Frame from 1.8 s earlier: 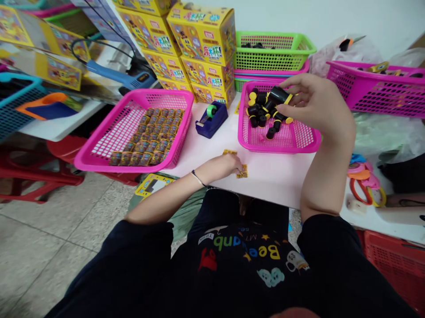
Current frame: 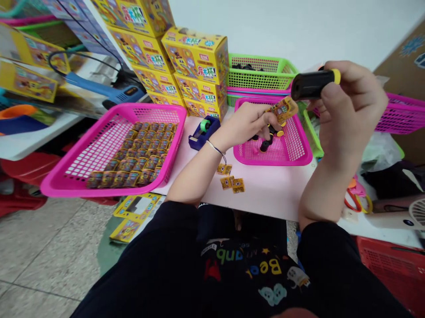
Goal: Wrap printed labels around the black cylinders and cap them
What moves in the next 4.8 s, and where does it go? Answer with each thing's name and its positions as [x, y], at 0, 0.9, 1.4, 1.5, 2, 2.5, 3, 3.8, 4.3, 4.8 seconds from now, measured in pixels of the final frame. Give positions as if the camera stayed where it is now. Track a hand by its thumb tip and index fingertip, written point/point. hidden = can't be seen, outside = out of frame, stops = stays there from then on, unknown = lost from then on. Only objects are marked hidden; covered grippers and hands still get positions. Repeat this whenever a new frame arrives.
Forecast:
black cylinder with yellow cap: [315, 84] [295, 98] [282, 112] [280, 111] [262, 88] [258, 109] [258, 119] [261, 124] [261, 128] [223, 148]
yellow printed label sleeve: [284, 110] [273, 107] [265, 115] [264, 115] [257, 92] [255, 122] [254, 125] hidden hidden [222, 155]
left hand: [277, 113]/[275, 128] [271, 109]/[271, 115] [273, 123]/[278, 107] [273, 122]/[278, 107] [268, 83]/[258, 32] [276, 116]/[273, 115] [276, 134]/[281, 89] [281, 132]/[282, 80] [277, 143]/[284, 68] [237, 157]/[228, 145]
right hand: [321, 88]/[329, 64] [294, 95]/[297, 87] [273, 124]/[287, 100] [271, 120]/[284, 102] [258, 118]/[268, 81] [247, 130]/[257, 99] [250, 136]/[253, 115] [257, 149]/[252, 127] [261, 136]/[248, 134] [241, 154]/[235, 148]

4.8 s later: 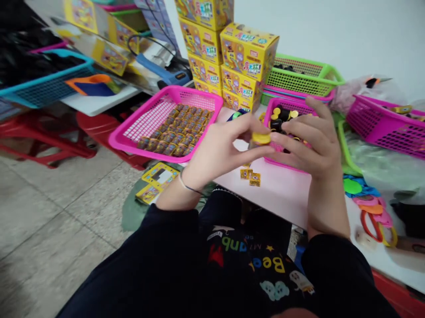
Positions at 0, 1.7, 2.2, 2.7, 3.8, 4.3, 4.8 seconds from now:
black cylinder with yellow cap: hidden [316, 116] [337, 105] [354, 104] [349, 105] [352, 101] [344, 103]
yellow printed label sleeve: [246, 174] hidden [303, 113] [304, 117] [312, 127] [318, 114] [318, 110]
right hand: [273, 148]/[272, 140] [300, 119]/[309, 108] [324, 102]/[333, 87] [376, 91]/[377, 101] [380, 83]/[371, 117] [382, 81]/[371, 114] [369, 87]/[357, 115]

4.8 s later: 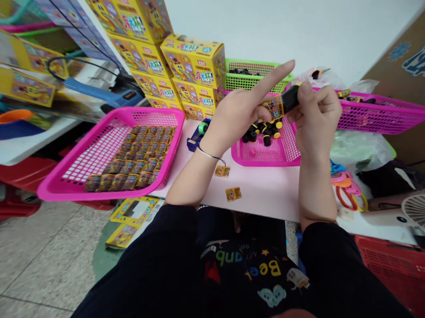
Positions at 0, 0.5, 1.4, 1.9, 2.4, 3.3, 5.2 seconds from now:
black cylinder with yellow cap: [291, 99] [280, 103] [258, 102] [259, 111] [257, 114] [204, 163] hidden
yellow printed label sleeve: [273, 109] [261, 112] [251, 107] [257, 119] [238, 135] [200, 168] hidden
left hand: [258, 113]/[290, 69] [268, 119]/[274, 55] [260, 102]/[258, 40] [277, 120]/[278, 81] unknown
right hand: [304, 83]/[306, 107] [284, 107]/[296, 115] [256, 125]/[259, 100] [250, 130]/[254, 107] [251, 133]/[248, 116] [206, 175]/[187, 172] unknown

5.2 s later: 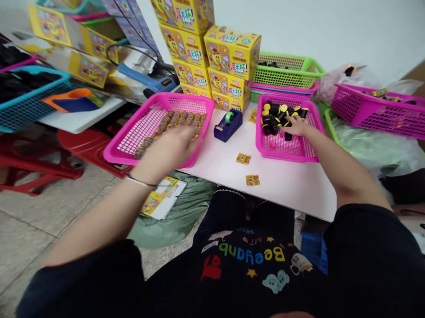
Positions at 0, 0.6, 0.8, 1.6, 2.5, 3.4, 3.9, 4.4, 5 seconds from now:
black cylinder with yellow cap: hidden [290, 147] [293, 138] [326, 99] [324, 95] [315, 100] [315, 102] [313, 108] [344, 86]
yellow printed label sleeve: [252, 180] [246, 186] [255, 172] [300, 99] [302, 103] [291, 103] [289, 105] [287, 107] [292, 94]
left hand: [200, 143]/[200, 138] [243, 195]/[254, 198] [241, 188]/[253, 185] [294, 93]/[298, 92] [306, 96]/[293, 106] [296, 120]/[311, 74] [300, 120]/[309, 66] [295, 129]/[306, 90] [302, 91]/[299, 79]

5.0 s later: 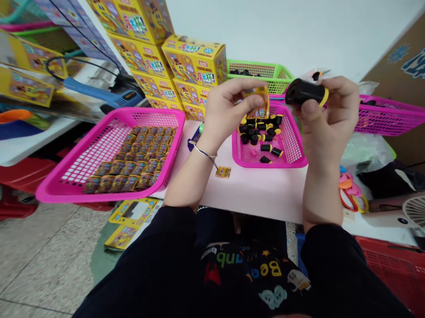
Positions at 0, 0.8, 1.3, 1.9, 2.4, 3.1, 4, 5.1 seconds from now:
black cylinder with yellow cap: [307, 94] [303, 110] [292, 121] [297, 113] [301, 105] hidden [292, 125] [275, 116]
yellow printed label sleeve: [259, 102] [264, 114] [266, 121] [268, 111] [272, 101] [275, 109] [266, 122] [266, 121]
left hand: [266, 101]/[263, 86] [252, 101]/[258, 108] [265, 111]/[263, 112] [267, 132]/[269, 100] [278, 115]/[270, 93] [279, 121]/[277, 104] [275, 144]/[270, 110] unknown
right hand: [303, 109]/[324, 86] [304, 125]/[314, 98] [278, 138]/[300, 108] [297, 121]/[303, 103] [300, 116]/[314, 103] unknown

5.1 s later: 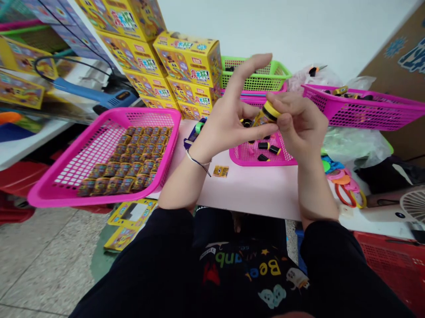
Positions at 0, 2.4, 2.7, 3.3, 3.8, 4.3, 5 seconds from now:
black cylinder with yellow cap: [270, 112] [268, 124] [267, 130] [255, 124] [269, 123] [306, 111] [302, 125]
yellow printed label sleeve: [260, 118] [264, 136] [254, 128] [233, 110] [246, 110] [276, 107] [269, 121]
right hand: [275, 128]/[271, 107] [255, 147]/[272, 110] [272, 151]/[267, 111] [258, 147]/[264, 113] [264, 138]/[274, 117] [295, 128]/[302, 103] [279, 148]/[292, 113]

